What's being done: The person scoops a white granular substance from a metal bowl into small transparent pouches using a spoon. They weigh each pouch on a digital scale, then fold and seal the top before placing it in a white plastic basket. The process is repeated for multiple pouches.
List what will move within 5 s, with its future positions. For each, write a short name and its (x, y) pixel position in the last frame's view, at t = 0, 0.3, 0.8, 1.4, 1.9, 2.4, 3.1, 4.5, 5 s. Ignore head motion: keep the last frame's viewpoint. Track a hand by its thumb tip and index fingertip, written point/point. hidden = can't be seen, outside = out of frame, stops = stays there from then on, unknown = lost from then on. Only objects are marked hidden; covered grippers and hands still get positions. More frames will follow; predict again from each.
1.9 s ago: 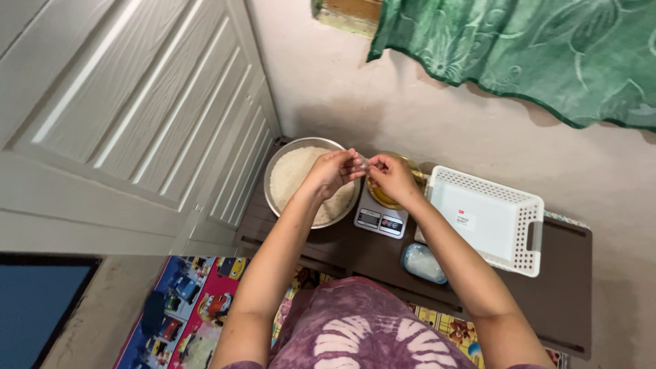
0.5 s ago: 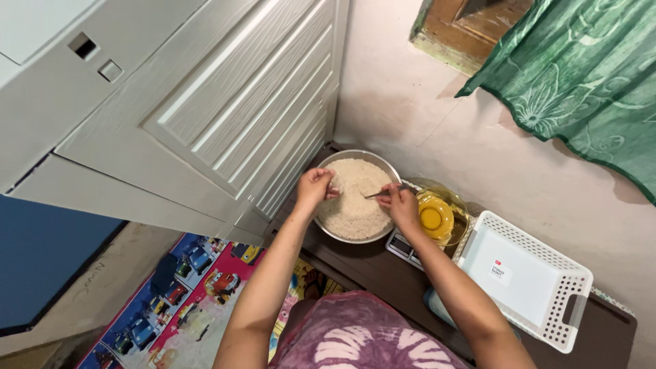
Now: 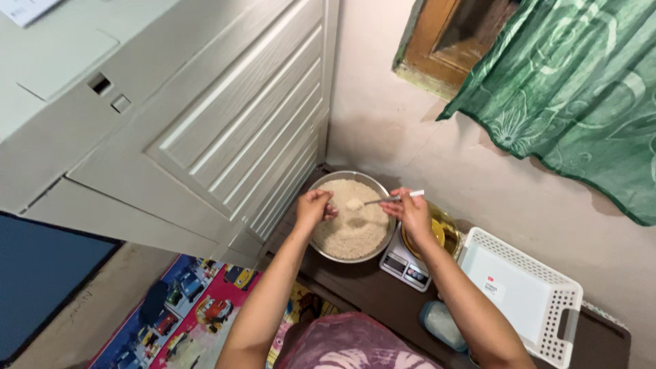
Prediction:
metal spoon: (385, 200) (376, 197) (362, 207) (377, 213) (387, 207) (368, 197) (373, 204) (486, 267) (482, 275)
small transparent plastic pouch: (331, 208) (338, 211) (335, 213) (331, 215) (329, 213) (341, 211) (343, 210) (447, 251) (443, 258)
left hand: (330, 192)/(330, 198) (336, 196)/(337, 201) (337, 196)/(335, 203) (335, 199)/(336, 203) (330, 194)/(333, 197) (338, 194)/(342, 196) (338, 196)/(340, 197) (435, 233)/(435, 234) (423, 240)/(422, 237)
right hand: (406, 188)/(394, 194) (394, 186)/(382, 191) (362, 209)/(360, 208) (383, 209)/(379, 211) (404, 197)/(393, 202) (378, 189)/(370, 194) (357, 197)/(359, 194) (455, 252)/(460, 254) (444, 259)/(454, 262)

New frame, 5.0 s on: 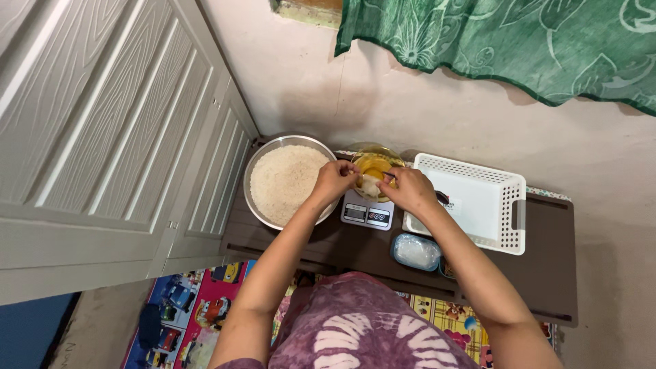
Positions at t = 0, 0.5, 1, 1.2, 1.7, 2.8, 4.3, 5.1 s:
metal spoon: (415, 187) (416, 188) (384, 179) (370, 175) (332, 174) (429, 187) (444, 174) (366, 180)
small transparent plastic pouch: (370, 184) (369, 186) (369, 187) (369, 187) (369, 187) (386, 186) (374, 191) (374, 191)
left hand: (357, 175)/(357, 173) (344, 172)/(345, 170) (341, 171)/(342, 170) (321, 162)/(322, 162) (284, 163)/(286, 162) (382, 182)/(381, 179) (363, 170)/(360, 169) (330, 161)/(330, 160)
right hand: (377, 185)/(388, 184) (380, 186)/(389, 183) (383, 166)/(385, 172) (375, 160)/(372, 167) (338, 163)/(333, 170) (458, 176)/(439, 184) (465, 169)/(454, 172) (378, 179)/(372, 176)

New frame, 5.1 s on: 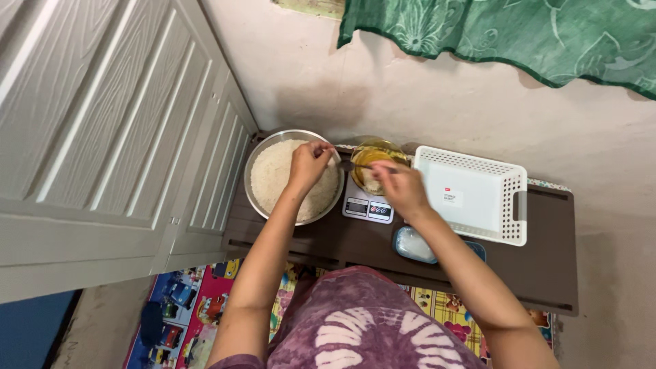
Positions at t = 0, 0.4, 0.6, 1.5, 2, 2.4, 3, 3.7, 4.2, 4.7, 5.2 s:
metal spoon: (368, 167) (330, 168) (337, 164) (425, 196) (417, 181) (409, 182) (340, 162) (302, 179) (283, 188) (282, 191) (281, 195)
left hand: (331, 150)/(331, 149) (301, 152)/(300, 149) (297, 154)/(296, 151) (378, 179)/(375, 176) (386, 169)/(383, 167) (375, 171)/(371, 169) (316, 157)/(316, 154) (284, 174)/(281, 180) (282, 176)/(274, 182) (316, 157)/(309, 148) (364, 191)/(361, 178)
right hand: (380, 167)/(373, 164) (335, 161)/(331, 167) (354, 150)/(344, 157) (449, 191)/(434, 194) (433, 177)/(420, 178) (411, 189)/(409, 185) (337, 169)/(336, 161) (291, 196)/(293, 195) (340, 166)/(338, 157) (380, 180)/(379, 175) (382, 199)/(373, 188)

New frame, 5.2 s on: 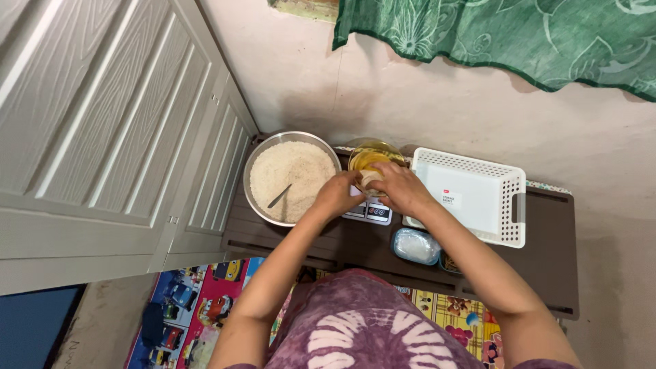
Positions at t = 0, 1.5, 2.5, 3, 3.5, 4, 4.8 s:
small transparent plastic pouch: (369, 180) (373, 179) (371, 180) (373, 178) (370, 177) (375, 168) (367, 165)
left hand: (362, 193)/(359, 180) (363, 187)/(362, 178) (366, 204)/(362, 185) (343, 188)/(349, 180) (346, 182)/(349, 176) (385, 184)/(379, 149) (368, 177)/(364, 174)
right hand: (381, 201)/(371, 189) (378, 192)/(385, 187) (373, 207)/(378, 184) (385, 213)/(381, 182) (378, 185)/(376, 183) (386, 165)/(382, 160) (385, 126)/(384, 120)

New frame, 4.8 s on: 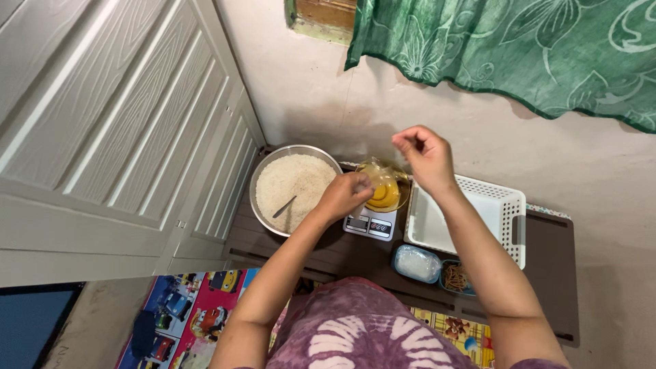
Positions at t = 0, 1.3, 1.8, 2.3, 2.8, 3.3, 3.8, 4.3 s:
small transparent plastic pouch: (371, 179) (375, 171) (432, 207) (468, 233) (460, 232) (462, 252) (439, 215) (418, 176)
thin rubber band: hidden hidden hidden hidden hidden (494, 247) (461, 213) (391, 191)
left hand: (372, 191)/(368, 188) (374, 179)/(373, 170) (428, 202)/(430, 197) (464, 225)/(469, 222) (457, 225)/(460, 220) (461, 248)/(467, 246) (434, 205)/(437, 203) (403, 162)/(407, 165)
right hand: (390, 143)/(389, 137) (374, 167)/(378, 172) (469, 208)/(468, 208) (481, 280)/(475, 274) (475, 276)/(477, 276) (499, 254)/(499, 249) (477, 222)/(477, 222) (380, 214)/(383, 219)

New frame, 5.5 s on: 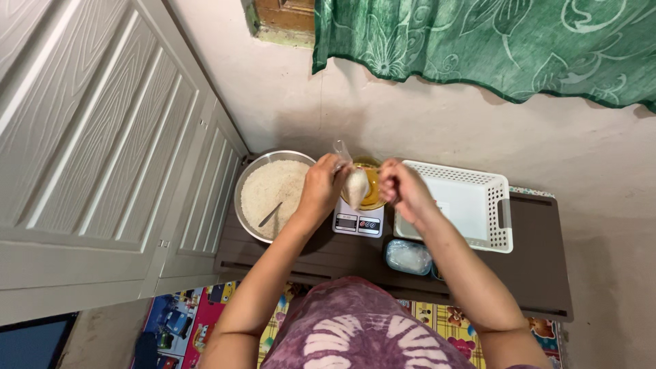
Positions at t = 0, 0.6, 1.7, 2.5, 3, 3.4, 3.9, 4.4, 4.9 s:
small transparent plastic pouch: (355, 182) (371, 170) (353, 173) (365, 189) (335, 203) (326, 201) (320, 192) (305, 182) (293, 173)
thin rubber band: (368, 168) (346, 187) (362, 164) (367, 178) (336, 188) (327, 183) (323, 178) hidden hidden
left hand: (349, 167)/(345, 164) (350, 158)/(354, 159) (341, 163)/(340, 165) (355, 179)/(354, 180) (327, 184)/(327, 186) (318, 181)/(320, 185) (311, 175)/(315, 174) (287, 161)/(297, 170) (291, 168)/(293, 168)
right hand: (384, 172)/(387, 175) (340, 196)/(339, 201) (376, 164)/(374, 169) (378, 173)/(378, 176) (343, 191)/(343, 187) (339, 177)/(335, 170) (332, 177)/(329, 175) (312, 175)/(309, 174) (308, 164)/(306, 163)

